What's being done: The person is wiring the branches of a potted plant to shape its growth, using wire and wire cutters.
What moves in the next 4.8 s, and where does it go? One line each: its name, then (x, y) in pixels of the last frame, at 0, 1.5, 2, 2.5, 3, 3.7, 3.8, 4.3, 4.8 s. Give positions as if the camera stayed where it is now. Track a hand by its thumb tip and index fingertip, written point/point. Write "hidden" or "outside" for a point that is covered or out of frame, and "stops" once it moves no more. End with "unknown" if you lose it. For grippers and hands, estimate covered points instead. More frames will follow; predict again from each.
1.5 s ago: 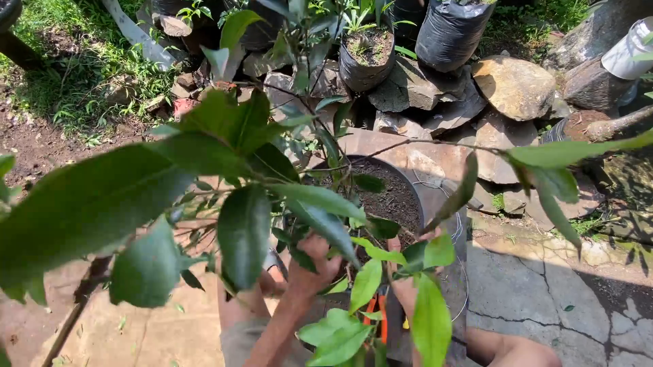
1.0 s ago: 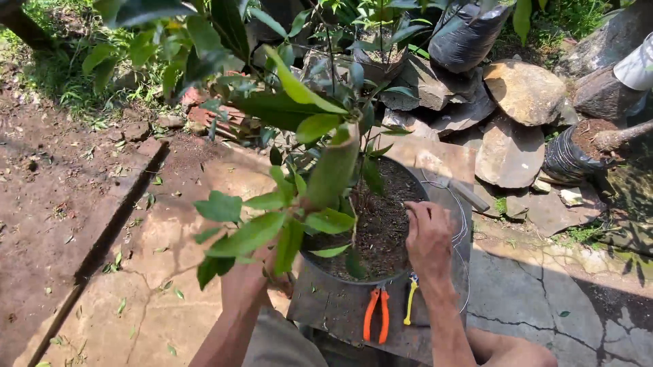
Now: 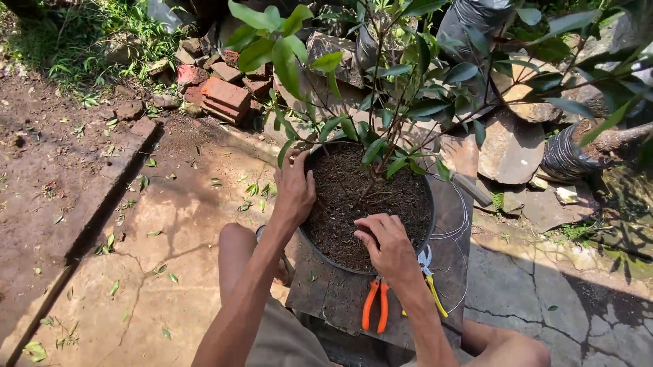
left hand: (310, 172)/(310, 155) (352, 227)/(350, 222) (346, 214)/(346, 216) (336, 232)/(342, 229) (342, 234)/(342, 231) (346, 214)/(347, 214) (343, 213)/(345, 215) (333, 230)/(336, 231) (339, 234)/(339, 230)
right hand: (357, 235)/(356, 223) (365, 235)/(365, 230) (355, 231)/(356, 228) (363, 223)/(363, 224) (370, 223)/(363, 217) (356, 231)/(357, 228) (358, 228)/(358, 226) (369, 222)/(366, 224) (367, 223)/(366, 226)

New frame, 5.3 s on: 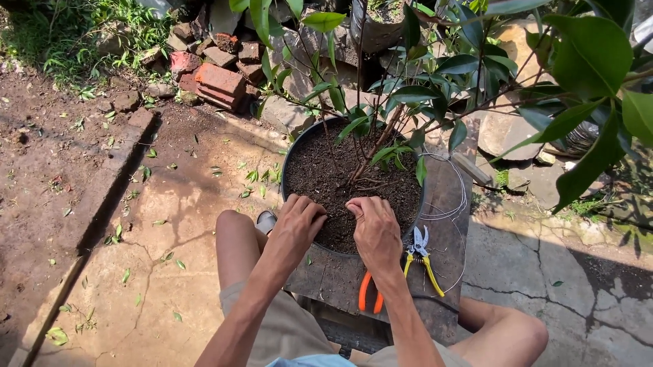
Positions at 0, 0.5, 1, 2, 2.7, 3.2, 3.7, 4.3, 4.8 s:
left hand: (325, 218)/(324, 216) (324, 215)/(320, 214) (323, 205)/(326, 206) (352, 209)/(350, 208) (348, 209)/(348, 202) (274, 166)/(272, 161) (310, 203)/(309, 200) (319, 214)/(317, 214) (330, 216)/(327, 217)
right hand: (350, 206)/(351, 210) (348, 207)/(350, 210) (349, 207)/(351, 205) (359, 198)/(361, 199) (358, 199)/(358, 194) (354, 202)/(351, 198) stops

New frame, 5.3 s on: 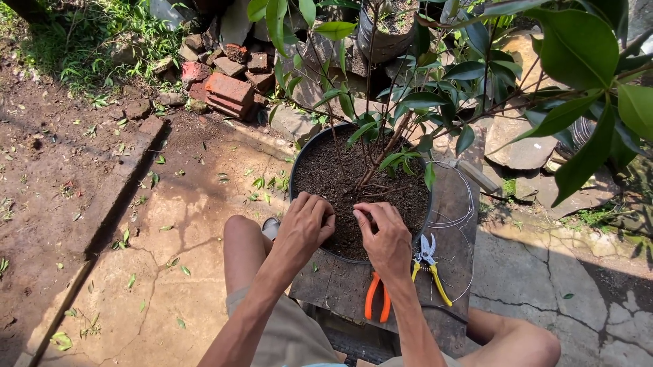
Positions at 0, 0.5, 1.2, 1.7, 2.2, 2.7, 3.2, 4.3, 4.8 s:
left hand: (331, 219)/(330, 217) (279, 172)/(280, 161) (345, 211)/(345, 210) (352, 215)/(347, 216) (355, 212)/(349, 212) (359, 213)/(362, 210) (351, 210)/(352, 208) (362, 196)/(361, 198) (360, 200)/(356, 200)
right hand: (357, 211)/(356, 208) (351, 220)/(355, 220) (368, 210)/(370, 213) (364, 212)/(365, 210) (365, 211)/(367, 213) (365, 210)/(367, 207) (370, 207)/(371, 202) (383, 207)/(380, 201) (383, 208)/(380, 202)

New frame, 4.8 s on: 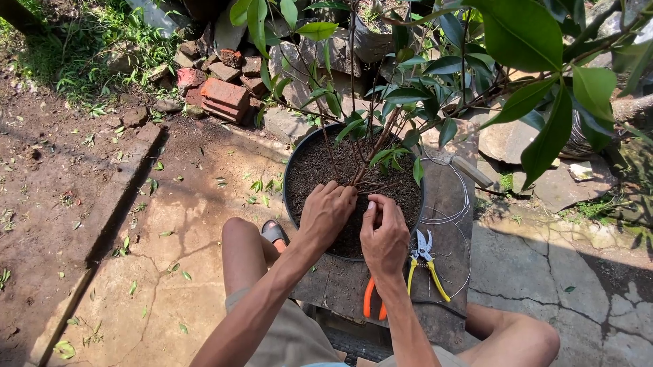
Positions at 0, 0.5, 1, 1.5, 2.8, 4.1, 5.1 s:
left hand: (352, 198)/(349, 199) (354, 198)/(353, 196) (351, 198)/(349, 197) (357, 198)/(356, 196) (241, 152)/(235, 138) (287, 178)/(283, 170) (338, 196)/(338, 195)
right hand: (374, 205)/(371, 199) (374, 205)/(369, 200) (373, 206)/(368, 201) (373, 206)/(368, 202) (372, 206)/(366, 203) (357, 208)/(351, 204) (347, 210)/(351, 210)

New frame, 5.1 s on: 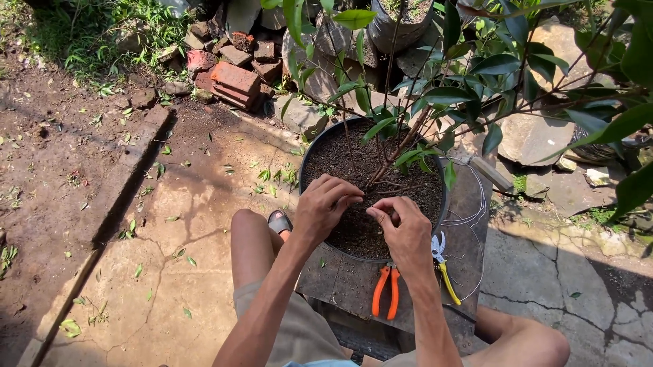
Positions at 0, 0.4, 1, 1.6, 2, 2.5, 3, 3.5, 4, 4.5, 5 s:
left hand: (359, 197)/(359, 195) (360, 205)/(365, 207) (355, 216)/(355, 219) (358, 211)/(352, 210) (358, 206)/(351, 206) (357, 203)/(349, 207) (361, 207)/(350, 211) (359, 211)/(350, 211) (342, 195)/(339, 198) (316, 162)/(308, 157) (387, 193)/(403, 185)
right hand: (368, 212)/(371, 212) (370, 208)/(371, 209) (395, 201)/(392, 207) (397, 201)/(392, 207) (382, 228)/(383, 225) (365, 211)/(367, 209) (362, 213)/(370, 207) (364, 216)/(368, 213) (366, 214)/(368, 209) (359, 214)/(365, 209) (391, 218)/(396, 203)

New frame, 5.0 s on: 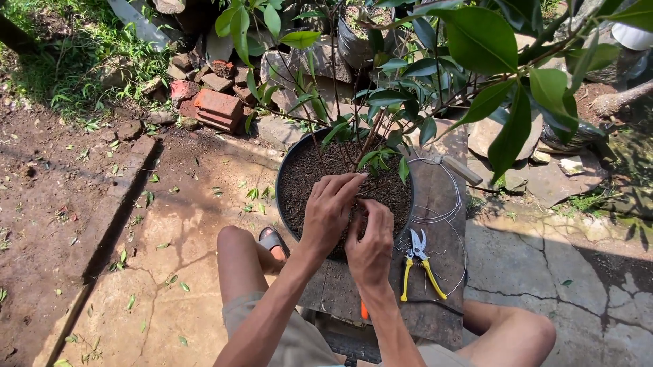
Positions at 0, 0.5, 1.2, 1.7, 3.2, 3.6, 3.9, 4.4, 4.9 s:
yellow-handled pruning shears: (418, 261) (418, 261) (419, 255) (427, 259) (415, 278) (411, 280) (426, 272) (413, 284) (399, 248)
left hand: (352, 191)/(365, 182) (360, 200)/(363, 183) (351, 199)/(352, 186) (349, 200)/(350, 187) (349, 201)/(351, 189) (349, 200)/(352, 188) (346, 200)/(351, 188) (360, 207)/(362, 178) (350, 207)/(346, 196)
right hand: (358, 213)/(361, 200) (373, 277)/(366, 268) (400, 276)/(436, 260) (427, 270)/(429, 257) (439, 289)/(407, 276) (429, 290)/(405, 282) (449, 291)/(413, 270) (415, 297)/(400, 264) (398, 267)/(395, 253)

